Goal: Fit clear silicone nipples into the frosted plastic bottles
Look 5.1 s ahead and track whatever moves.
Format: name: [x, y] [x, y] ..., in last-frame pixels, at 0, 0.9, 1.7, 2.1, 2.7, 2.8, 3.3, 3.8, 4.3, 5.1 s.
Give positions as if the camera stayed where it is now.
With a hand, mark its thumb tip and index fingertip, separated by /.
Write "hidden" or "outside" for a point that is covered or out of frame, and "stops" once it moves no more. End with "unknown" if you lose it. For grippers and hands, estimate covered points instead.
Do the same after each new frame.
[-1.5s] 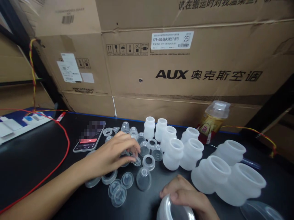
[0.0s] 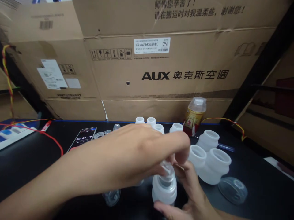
clear silicone nipple: [166, 172] [166, 175] [166, 176] [166, 177] [166, 176] [166, 175] [166, 177] [166, 176] [167, 178] [167, 175]
left hand: [162, 168]/[173, 163] [167, 184]/[180, 172] [174, 191]/[173, 175] [177, 191]/[175, 170] [169, 186]/[178, 172] [168, 186]/[178, 173] [165, 184]/[177, 173] [167, 186]/[178, 176] [168, 182]/[174, 181] [167, 181]/[178, 176]
right hand: [156, 205]/[169, 160] [156, 202]/[169, 163] [157, 197]/[165, 165] [155, 198]/[165, 166] [156, 199]/[166, 167] [158, 199]/[167, 167] [158, 201]/[166, 166] [157, 204]/[167, 168] [154, 201]/[164, 172] [156, 197]/[164, 169]

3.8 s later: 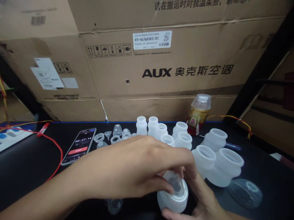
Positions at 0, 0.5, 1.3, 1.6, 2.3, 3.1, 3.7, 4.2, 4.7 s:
frosted plastic bottle with collar: [173, 197] [173, 198] [173, 196] [174, 196] [173, 193] [174, 193] [174, 194] [173, 192] [174, 186]
clear silicone nipple: [175, 182] [176, 185] [176, 181] [178, 182] [175, 178] [177, 179] [178, 180] [178, 182] [177, 176]
left hand: [176, 193]/[189, 182] [177, 189]/[184, 188] [176, 188]/[189, 183] [177, 189]/[187, 183] [176, 183]/[188, 182] [175, 188]/[187, 180] [174, 185]/[187, 182] [176, 184]/[186, 186] [178, 185]/[189, 181]
right hand: [164, 213]/[174, 173] [161, 209]/[171, 176] [163, 205]/[172, 173] [163, 204]/[171, 171] [163, 203]/[171, 170] [163, 203]/[172, 171] [164, 201]/[173, 171] [166, 206]/[172, 175] [163, 195]/[171, 173]

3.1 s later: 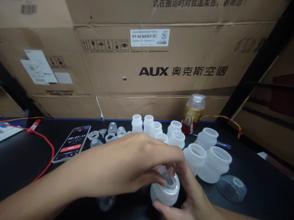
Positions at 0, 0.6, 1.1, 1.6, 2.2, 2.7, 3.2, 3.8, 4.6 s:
frosted plastic bottle with collar: [165, 191] [165, 192] [165, 190] [166, 184] [166, 180] [167, 180] [165, 184] [163, 187] [163, 187]
clear silicone nipple: [168, 177] [169, 178] [168, 180] [168, 175] [168, 176] [170, 179] [168, 176] [165, 174] [166, 171]
clear dome bottle cap: hidden hidden hidden hidden hidden [132, 149] [132, 147] [156, 151] [166, 169]
left hand: [166, 186]/[178, 178] [165, 183]/[177, 180] [167, 182]/[175, 184] [169, 183]/[179, 179] [146, 147]/[143, 141] [132, 148]/[131, 144] [131, 156]/[131, 145] [146, 165]/[168, 144] [166, 191]/[184, 174]
right hand: [154, 201]/[163, 170] [155, 199]/[166, 170] [158, 204]/[164, 173] [155, 193]/[164, 171] [153, 181]/[162, 175] [158, 182]/[166, 180] [156, 203]/[166, 173] [153, 202]/[165, 171] [152, 202]/[164, 163]

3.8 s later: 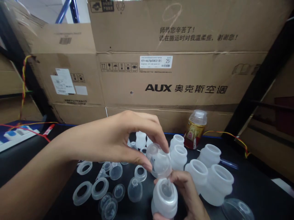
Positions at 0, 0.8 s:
clear dome bottle cap: [159, 161] [168, 180]
left hand: [150, 173]/[169, 156] [167, 200]/[184, 186]
right hand: [155, 216]/[167, 184] [153, 216]/[166, 176]

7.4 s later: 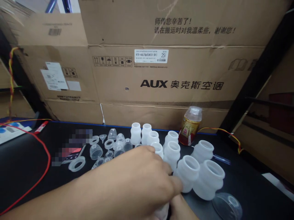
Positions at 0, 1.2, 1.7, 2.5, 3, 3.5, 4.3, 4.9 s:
frosted plastic bottle with collar: [161, 213] [127, 151] [125, 153] [129, 151] stops
frosted plastic bottle: [157, 151] [157, 151] [150, 162] [162, 211] [162, 214] [157, 217] [164, 212] [161, 209]
clear silicone nipple: hidden [101, 207] [101, 207] [101, 207] [101, 204] [151, 197] [158, 195] [159, 193]
left hand: [161, 207]/[162, 198] [127, 151]/[136, 139] [123, 153]/[137, 135] [111, 202]/[113, 189] [103, 207]/[109, 201] [156, 207]/[157, 190] [151, 200]/[168, 189] [155, 199]/[171, 187]

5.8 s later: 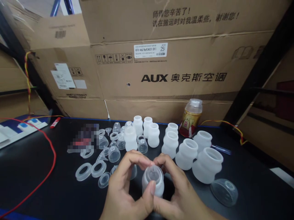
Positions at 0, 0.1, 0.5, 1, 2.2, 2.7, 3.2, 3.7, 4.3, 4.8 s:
frosted plastic bottle: [153, 183] [153, 183] [152, 184] [152, 186] [151, 189] [151, 185] [150, 178] [152, 174] stops
clear silicone nipple: [153, 174] [152, 173] [153, 174] [153, 176] [152, 177] [152, 171] [152, 164] [154, 160] stops
left hand: [149, 179]/[147, 168] [148, 178]/[147, 167] [151, 180]/[155, 172] [151, 182]/[156, 173] [151, 184]/[151, 170] [125, 172]/[128, 164] [127, 173]/[130, 158] [127, 180]/[125, 164] [113, 173]/[118, 168] [112, 172]/[118, 168]
right hand: [152, 190]/[152, 173] [150, 191]/[151, 174] [150, 194]/[150, 178] [150, 195]/[151, 178] [152, 195]/[158, 176] [152, 185]/[163, 180] [149, 179]/[164, 173] [149, 175]/[162, 166] [150, 171]/[157, 156] [155, 168]/[154, 158]

